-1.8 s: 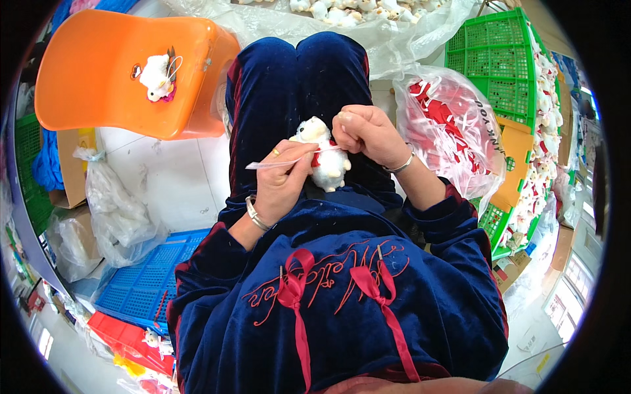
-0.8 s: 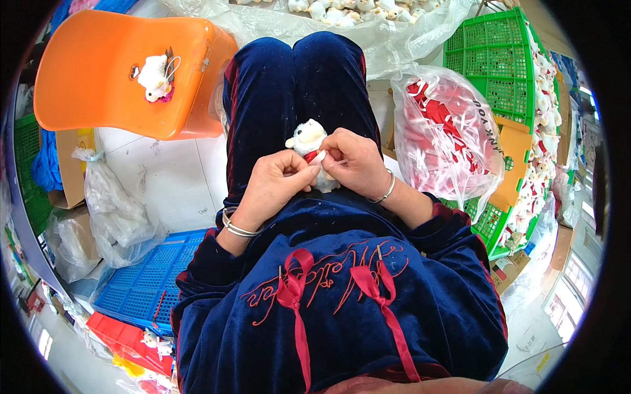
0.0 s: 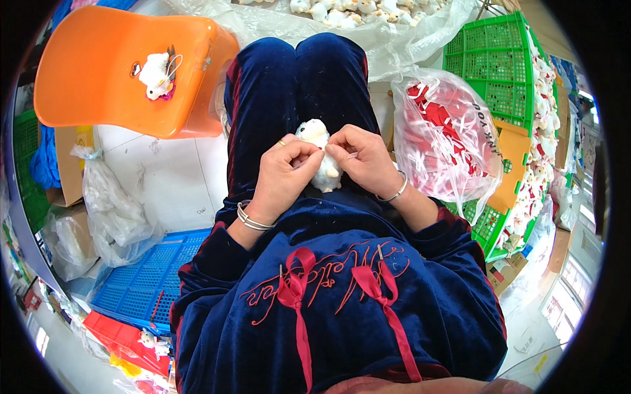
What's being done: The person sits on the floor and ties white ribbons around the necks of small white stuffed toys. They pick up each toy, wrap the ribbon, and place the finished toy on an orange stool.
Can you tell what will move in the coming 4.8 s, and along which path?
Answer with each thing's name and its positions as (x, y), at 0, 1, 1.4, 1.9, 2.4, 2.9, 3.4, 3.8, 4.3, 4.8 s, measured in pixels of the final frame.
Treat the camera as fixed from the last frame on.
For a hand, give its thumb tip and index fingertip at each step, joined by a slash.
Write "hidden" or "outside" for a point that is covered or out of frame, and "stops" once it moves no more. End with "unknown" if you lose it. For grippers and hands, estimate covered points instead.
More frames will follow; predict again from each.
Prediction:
red cape with white ribbon ties: (324, 152) (332, 148) (333, 149) (337, 152) (333, 145) (331, 148) (329, 151) stops
right hand: (329, 150)/(331, 148) (345, 138)/(342, 141) (347, 148)/(350, 149) (350, 153)/(346, 160) (335, 141)/(330, 142) (324, 141)/(325, 140) (335, 154)/(334, 148) (331, 151)/(334, 146) (333, 157)/(334, 152) (332, 160)/(333, 151)

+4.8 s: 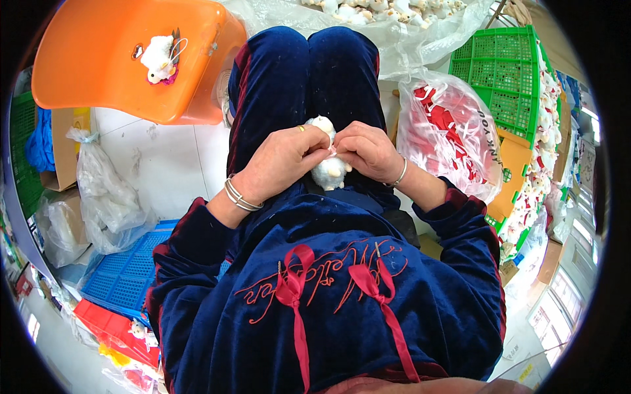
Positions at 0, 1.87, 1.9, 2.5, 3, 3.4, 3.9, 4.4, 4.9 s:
left hand: (326, 154)/(324, 147) (322, 155)/(324, 150) (323, 156)/(324, 151) (316, 155)/(312, 154) (319, 154)/(318, 149) (320, 157)/(318, 151) (316, 157)/(313, 149) (301, 143)/(303, 148) (313, 161)/(308, 155)
right hand: (336, 157)/(339, 147) (335, 155)/(336, 148) (335, 156)/(336, 148) (336, 157)/(335, 150) (333, 156)/(335, 149) (333, 154)/(335, 147) (338, 150)/(336, 140) (357, 141)/(359, 142) (363, 146)/(353, 170)

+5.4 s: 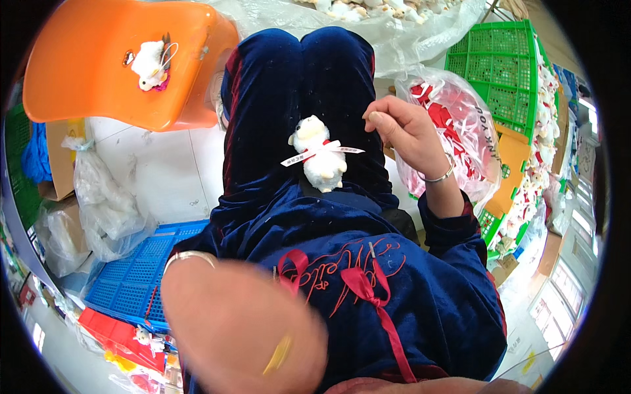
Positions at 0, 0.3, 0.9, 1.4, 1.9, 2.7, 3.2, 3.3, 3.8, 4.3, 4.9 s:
left hand: (197, 271)/(195, 272) (287, 133)/(291, 130) (312, 159)/(309, 154) (288, 134)/(301, 134) (309, 149)/(311, 161) (313, 145)/(317, 156) (311, 148)/(311, 153) (310, 151)/(311, 157) (302, 149)/(309, 158) (308, 152)/(310, 157) (309, 168)/(308, 177)
right hand: (372, 118)/(368, 122) (348, 131)/(343, 125) (342, 144)/(340, 134) (336, 149)/(338, 144) (331, 151)/(335, 148) (332, 144)/(337, 144) (333, 141)/(337, 142) (334, 142)/(337, 146) (337, 141)/(328, 151) (333, 145)/(329, 154) (329, 149)/(330, 156)

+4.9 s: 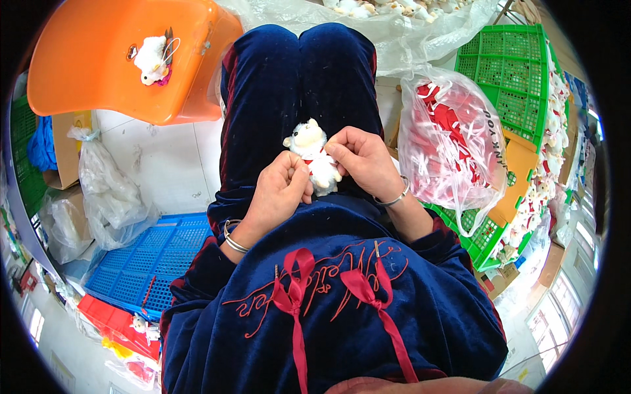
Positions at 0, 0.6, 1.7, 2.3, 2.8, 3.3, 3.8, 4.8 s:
small white plush lamb: (315, 157) (315, 156) (321, 127) (330, 118) (589, 171) hidden hidden hidden
red cape with white ribbon ties: (317, 158) (320, 153) (323, 145) (331, 131) (595, 173) hidden hidden hidden
small white plush lamb: (152, 59) (152, 59) (152, 59) (152, 59) (152, 59) (152, 59) (150, 59) (305, 166)
left hand: (306, 165)/(305, 174) (309, 152)/(299, 159) (320, 162)/(298, 126) (326, 154)/(307, 131) (246, 110)/(251, 100) (137, 93)/(143, 92) (165, 68)/(145, 65) (292, 165)/(280, 169)
right hand: (327, 147)/(327, 153) (325, 145)/(327, 153) (320, 178)/(340, 125) (328, 167)/(349, 118) (550, 175)/(545, 146) (449, 104)/(443, 106) (452, 127)/(453, 128) (446, 134)/(447, 137)

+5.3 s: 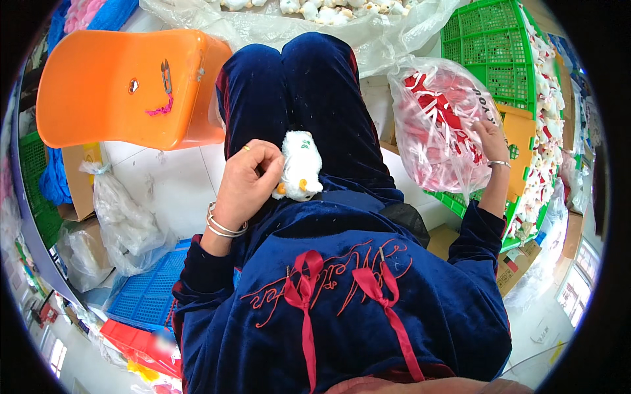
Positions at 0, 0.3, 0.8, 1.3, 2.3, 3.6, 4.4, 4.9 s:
red cape with white ribbon ties: (471, 128) (471, 112) (429, 95) (300, 97) (260, 98) (326, 141) (323, 151) (328, 156)
left hand: (283, 161)/(276, 160) (288, 173)/(288, 160) (278, 150)/(279, 137) (302, 97)/(313, 88) (250, 100)/(251, 100) (302, 181)/(304, 155) (309, 159)/(310, 149) (308, 165)/(310, 152)
right hand: (474, 121)/(472, 129) (497, 107)/(490, 115) (485, 75)/(470, 98) (389, 32)/(362, 28) (308, 181)/(308, 150) (324, 159)/(314, 135) (327, 150)/(327, 150) (326, 159)/(329, 156)

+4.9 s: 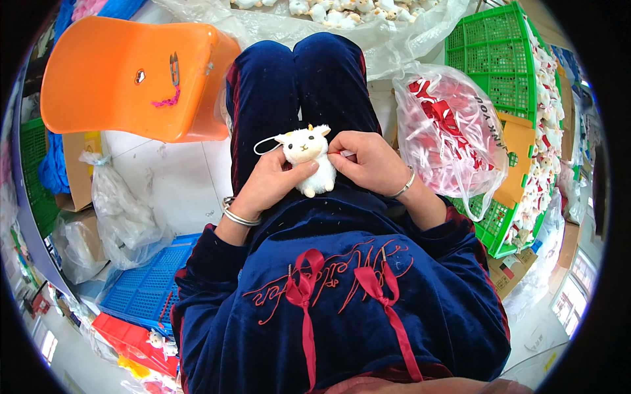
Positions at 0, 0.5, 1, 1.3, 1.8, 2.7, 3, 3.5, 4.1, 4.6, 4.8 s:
small white plush lamb: (310, 160) (317, 159) (315, 154) (315, 152) (312, 149) (311, 145) (312, 148) (314, 145) (316, 145) (311, 147) (311, 147)
red cape with white ribbon ties: (333, 155) (293, 166) (296, 159) (299, 154) (314, 147) (312, 147) (304, 146) (322, 142) (326, 150) (318, 149) (312, 153)
left hand: (314, 163)/(315, 150) (311, 167)/(306, 164) (301, 163)/(296, 163) (304, 158)/(301, 156) (304, 150)/(301, 146) (317, 157)/(323, 151) (318, 157)/(317, 152) (314, 150)/(317, 144) (314, 149)/(316, 142) (313, 150)/(314, 145) (314, 153)/(315, 149)
right hand: (332, 158)/(335, 155) (337, 159)/(336, 154) (332, 155)/(334, 150) (328, 154)/(329, 150) (323, 150)/(323, 144) (316, 157)/(312, 152) (326, 133)/(318, 130) (327, 124)/(329, 129) (346, 178)/(343, 180) (316, 145)/(316, 135) (315, 151)/(314, 144)

